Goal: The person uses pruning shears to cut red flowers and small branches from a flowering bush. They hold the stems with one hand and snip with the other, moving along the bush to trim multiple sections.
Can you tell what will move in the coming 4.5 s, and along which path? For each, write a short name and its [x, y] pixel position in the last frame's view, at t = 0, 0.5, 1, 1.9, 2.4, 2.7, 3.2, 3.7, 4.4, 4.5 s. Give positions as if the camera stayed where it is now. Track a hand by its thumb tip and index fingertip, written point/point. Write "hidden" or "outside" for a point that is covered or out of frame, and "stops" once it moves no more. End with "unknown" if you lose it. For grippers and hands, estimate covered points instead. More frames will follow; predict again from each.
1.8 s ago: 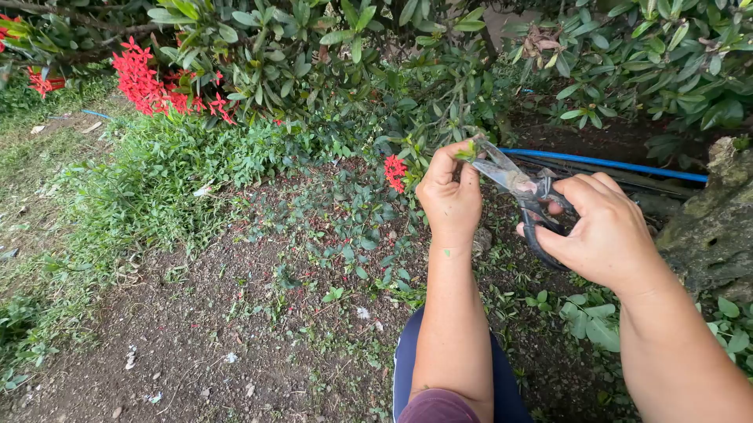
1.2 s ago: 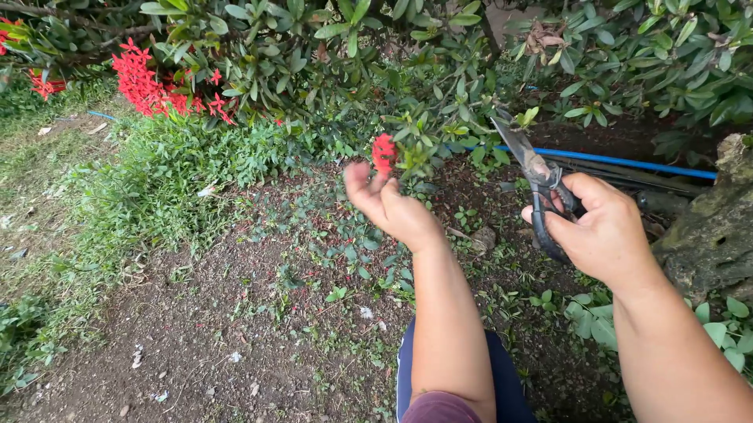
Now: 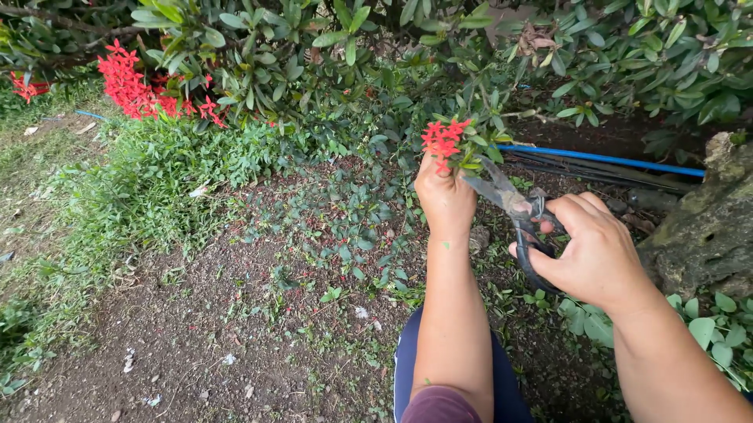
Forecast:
black-handled pruning shears: [522, 211] [515, 206] [522, 211] [513, 192] [513, 184] [513, 181] [507, 175] [518, 169] [548, 175] [551, 176]
sprig with red flower cluster: [445, 141] [458, 141] [446, 143] [468, 153] [481, 163] [485, 169] [484, 175] [489, 171] [485, 166] [484, 167]
left hand: [464, 158]/[465, 135] [470, 159]/[473, 143] [455, 165]/[463, 137] [466, 158]/[466, 135] [462, 160]/[466, 139] [463, 169]/[469, 147] [480, 165]/[479, 154] [463, 165]/[472, 146] [474, 164]/[474, 141] [470, 165]/[473, 140]
right hand: [520, 252]/[543, 221] [521, 243]/[546, 221] [531, 244]/[541, 218] [519, 222]/[530, 208] [515, 220]/[539, 204] [521, 214]/[544, 199] [514, 205]/[533, 189] [528, 204]/[557, 188] [562, 218]/[593, 193] [562, 220]/[590, 188]

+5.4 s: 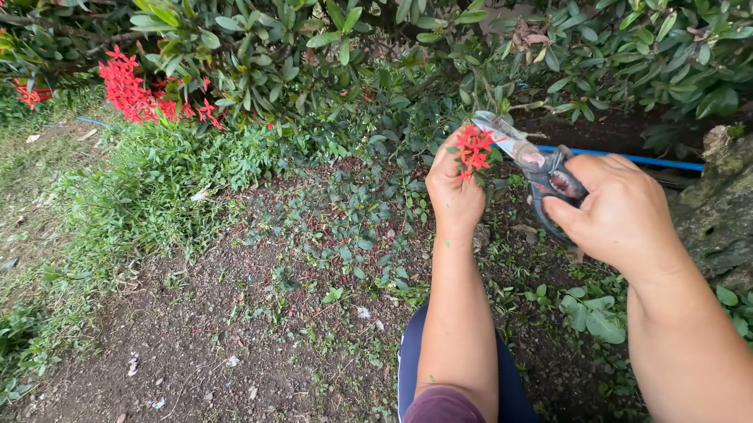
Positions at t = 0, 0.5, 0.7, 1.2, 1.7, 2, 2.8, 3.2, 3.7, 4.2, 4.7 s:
black-handled pruning shears: [538, 168] [538, 208] [540, 214] [529, 195] [541, 205] [540, 198] [531, 195] [536, 195] [530, 189] [553, 182] [567, 170]
sprig with red flower cluster: [472, 149] [462, 141] [458, 130] [482, 125] [471, 131] [477, 132] [467, 136] [467, 131] [471, 137] [453, 135] [466, 130]
left hand: [480, 153]/[482, 134] [471, 158]/[473, 135] [469, 159]/[470, 142] [478, 160]/[484, 144] [466, 158]/[471, 144] [468, 168]/[478, 159] [458, 177]/[482, 131] [456, 170]/[473, 128] [460, 182]/[483, 131] [462, 153]/[456, 130] [467, 152]/[470, 138]
right hand: [548, 204]/[564, 179] [544, 251]/[561, 216] [547, 253]/[565, 219] [537, 234]/[561, 214] [549, 249]/[566, 220] [548, 240]/[564, 213] [542, 227]/[556, 207] [532, 235]/[557, 212] [545, 226]/[562, 208] [544, 222]/[573, 201] [554, 207]/[588, 193]

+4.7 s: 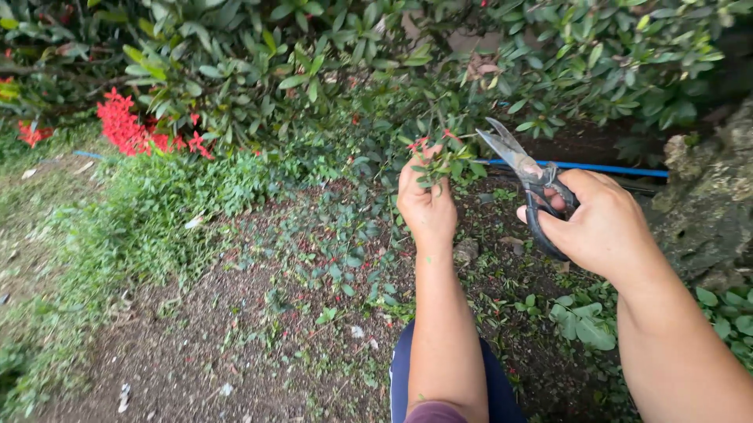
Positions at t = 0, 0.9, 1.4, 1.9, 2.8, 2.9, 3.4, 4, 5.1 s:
black-handled pruning shears: [534, 180] [530, 129] [618, 161] [626, 146] [616, 150] [629, 148] [630, 151] [635, 156] [636, 173]
sprig with red flower cluster: [434, 150] [426, 144] [424, 147] [397, 175] stops
left hand: [441, 168]/[443, 155] [441, 163]/[431, 144] [476, 166]/[445, 150] [567, 101]/[550, 67] [557, 117]/[549, 111] [550, 117]/[542, 114] [571, 124]/[562, 124] [574, 131]/[566, 133] [542, 138]/[501, 126]
right hand: [526, 215]/[555, 200] [530, 165]/[549, 152] [596, 202]/[632, 181] [621, 189]/[660, 167] [624, 183]/[652, 162] [639, 185]/[672, 168] [634, 190]/[674, 162] [637, 197]/[680, 169] [648, 205]/[676, 186]

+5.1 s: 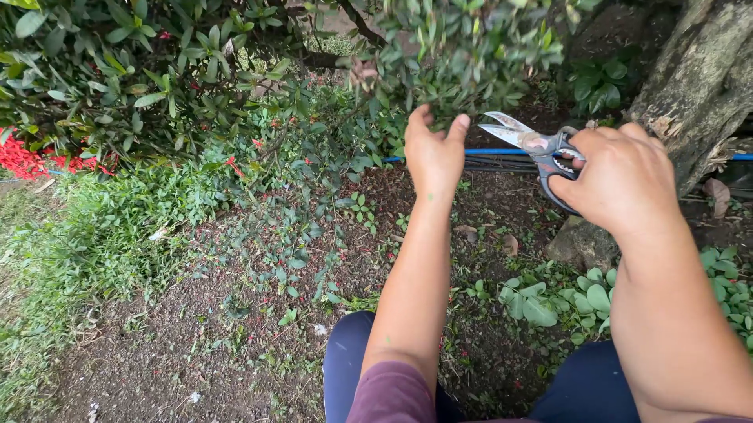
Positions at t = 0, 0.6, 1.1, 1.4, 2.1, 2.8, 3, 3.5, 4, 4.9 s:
black-handled pruning shears: [544, 148] [532, 144] [529, 158] [515, 172] [522, 164] [571, 174] [573, 166] [544, 160] [544, 160] [496, 158]
left hand: [462, 119]/[428, 109] [450, 120]/[443, 116] [444, 121]/[437, 118] [445, 124]/[438, 121] [454, 133]/[449, 130] [537, 97]/[484, 102] [494, 101]/[476, 93] [492, 125]/[488, 119] [475, 118]/[446, 108] [449, 127]/[448, 129]
right hand: [553, 178]/[577, 159] [539, 178]/[563, 158] [534, 188]/[554, 178] [525, 197]/[514, 196] [525, 175]/[518, 189] [584, 184]/[567, 197] [594, 175]/[566, 189] [555, 163]/[534, 181] [549, 175]/[540, 187] [499, 173]/[501, 184]

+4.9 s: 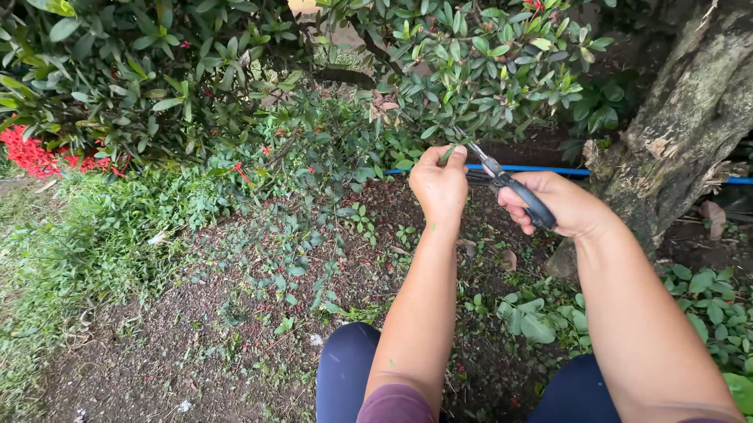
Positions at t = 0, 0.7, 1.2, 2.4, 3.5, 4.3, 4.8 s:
black-handled pruning shears: [504, 180] [508, 174] [493, 164] [541, 178] [517, 160] [577, 184] [560, 170]
left hand: [459, 148]/[458, 150] [449, 115]/[444, 114] [448, 126]/[445, 123] [473, 107]/[450, 64] [476, 107]/[472, 106] [538, 90]/[529, 78] [508, 119]/[504, 114]
right hand: [506, 194]/[507, 205] [515, 184]/[501, 198] [491, 175]/[496, 189] [570, 198]/[530, 202] [515, 178]/[509, 186] [605, 202]/[568, 209] [582, 180]/[546, 194]

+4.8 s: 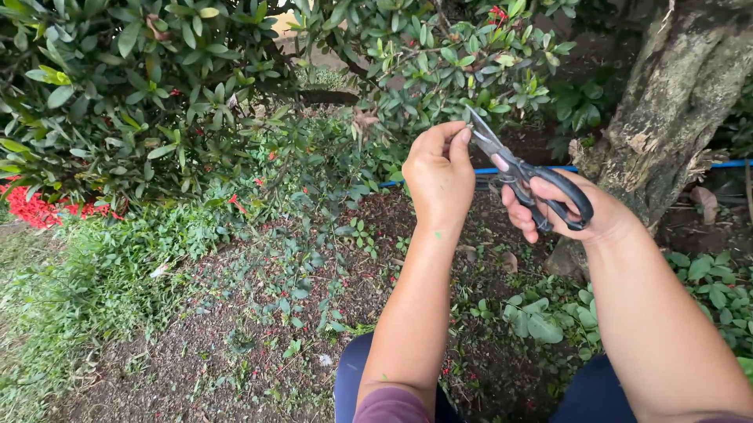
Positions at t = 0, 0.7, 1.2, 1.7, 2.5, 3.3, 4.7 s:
black-handled pruning shears: [519, 174] [546, 175] [559, 173] [535, 165] [530, 169] [520, 177] [507, 153]
left hand: [463, 131]/[459, 126] [481, 126]/[468, 107] [498, 99]/[492, 84] [492, 118]/[494, 111] [500, 130]/[481, 112] [479, 128]/[476, 118] [447, 104]/[442, 95]
right hand: [539, 182]/[510, 197] [577, 190]/[540, 198] [593, 185]/[547, 198] [567, 175]/[524, 191] [536, 183]/[525, 195] [522, 196]/[515, 202] [507, 173]/[501, 184]

